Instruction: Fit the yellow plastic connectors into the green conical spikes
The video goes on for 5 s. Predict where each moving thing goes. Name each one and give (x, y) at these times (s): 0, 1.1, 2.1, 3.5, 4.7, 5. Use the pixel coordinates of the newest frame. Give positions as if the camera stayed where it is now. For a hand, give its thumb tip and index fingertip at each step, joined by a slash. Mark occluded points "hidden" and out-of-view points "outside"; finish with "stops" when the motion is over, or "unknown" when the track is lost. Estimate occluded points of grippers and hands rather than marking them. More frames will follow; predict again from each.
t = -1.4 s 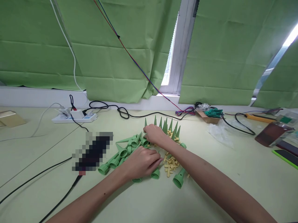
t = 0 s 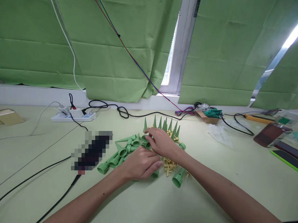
green conical spike: hidden (152, 144) (155, 133) (151, 131) stops
left hand: (161, 162)/(154, 168) (153, 145)/(157, 140) (154, 137)/(152, 132) stops
right hand: (148, 136)/(144, 135) (160, 146)/(156, 140) (159, 144)/(158, 137) (157, 147)/(156, 146) (156, 150)/(153, 147) (156, 150)/(153, 147)

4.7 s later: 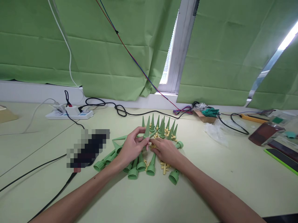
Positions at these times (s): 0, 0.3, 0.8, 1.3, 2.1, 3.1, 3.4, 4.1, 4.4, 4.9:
green conical spike: (148, 129) (147, 130) (148, 130) (148, 130) (147, 130) (147, 130) (146, 131) (148, 148) stops
left hand: (152, 137)/(149, 133) (152, 137)/(149, 133) (152, 137)/(149, 133) (152, 138)/(149, 133) (152, 138)/(149, 133) (151, 137)/(146, 133) (150, 136)/(145, 132) (153, 147)/(152, 151) (153, 147)/(151, 152) (154, 144)/(155, 146)
right hand: (153, 149)/(151, 146) (153, 148)/(150, 146) (155, 148)/(149, 150) (155, 149)/(149, 150) (151, 152)/(149, 154) (150, 150)/(151, 152) (153, 145)/(152, 147) (158, 140)/(153, 141) stops

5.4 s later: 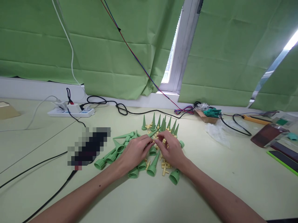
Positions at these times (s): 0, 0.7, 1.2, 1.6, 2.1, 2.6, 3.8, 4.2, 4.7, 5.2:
green conical spike: (151, 149) (150, 147) (150, 147) (149, 149) (150, 150) (150, 150) (152, 144) stops
left hand: (153, 143)/(153, 147) (154, 145)/(150, 149) (155, 148)/(152, 153) (156, 150)/(154, 153) (156, 151)/(155, 154) (155, 151)/(151, 154) (157, 147)/(159, 138) (156, 144)/(157, 134) stops

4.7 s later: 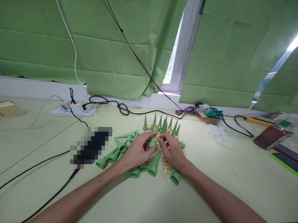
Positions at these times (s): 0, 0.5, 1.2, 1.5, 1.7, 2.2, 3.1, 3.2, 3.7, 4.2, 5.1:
left hand: (157, 145)/(158, 136) (157, 145)/(159, 136) (158, 145)/(159, 136) (157, 146)/(160, 136) (157, 147)/(160, 136) (157, 147)/(156, 129) (159, 143)/(156, 139) (159, 143)/(156, 140) (157, 144)/(157, 144) (157, 146)/(159, 146) (154, 140)/(154, 142)
right hand: (160, 140)/(158, 141) (160, 140)/(159, 143) (159, 139)/(162, 145) (160, 139)/(165, 148) (160, 139)/(165, 149) (160, 138)/(166, 149) (160, 138)/(165, 148) (161, 138)/(165, 148) (161, 137)/(166, 150) (161, 138)/(166, 150) (159, 141)/(154, 139)

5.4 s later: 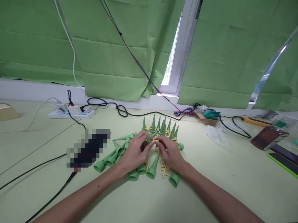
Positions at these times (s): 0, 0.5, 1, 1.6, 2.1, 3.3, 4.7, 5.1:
right hand: (158, 142)/(154, 142) (158, 141)/(157, 147) (159, 140)/(162, 150) (160, 139)/(165, 152) (159, 143)/(155, 137) (157, 143)/(156, 147) (159, 141)/(155, 144) (156, 145)/(152, 140)

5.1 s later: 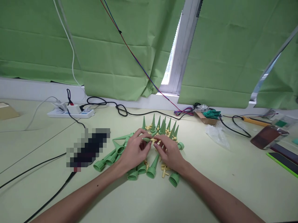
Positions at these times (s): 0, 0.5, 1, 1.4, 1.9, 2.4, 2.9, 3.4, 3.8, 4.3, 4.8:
green conical spike: (147, 140) (147, 141) (148, 142) (149, 143) (149, 144) (150, 144) (150, 144) (153, 140) (152, 143) stops
left hand: (151, 141)/(154, 141) (151, 142)/(154, 142) (151, 143)/(155, 143) (151, 143)/(155, 143) (151, 145)/(156, 144) (151, 145)/(156, 144) (152, 145)/(157, 142) (151, 137)/(152, 133) (153, 135)/(154, 132) (155, 137)/(154, 135) (154, 139)/(156, 134)
right hand: (156, 144)/(152, 139) (156, 144)/(153, 141) (156, 144)/(155, 146) (156, 143)/(155, 146) (156, 143)/(156, 148) (156, 143)/(156, 149) (157, 142)/(159, 150) (160, 140)/(158, 144) (159, 140)/(157, 143) (159, 140)/(157, 144) (159, 141)/(159, 146)

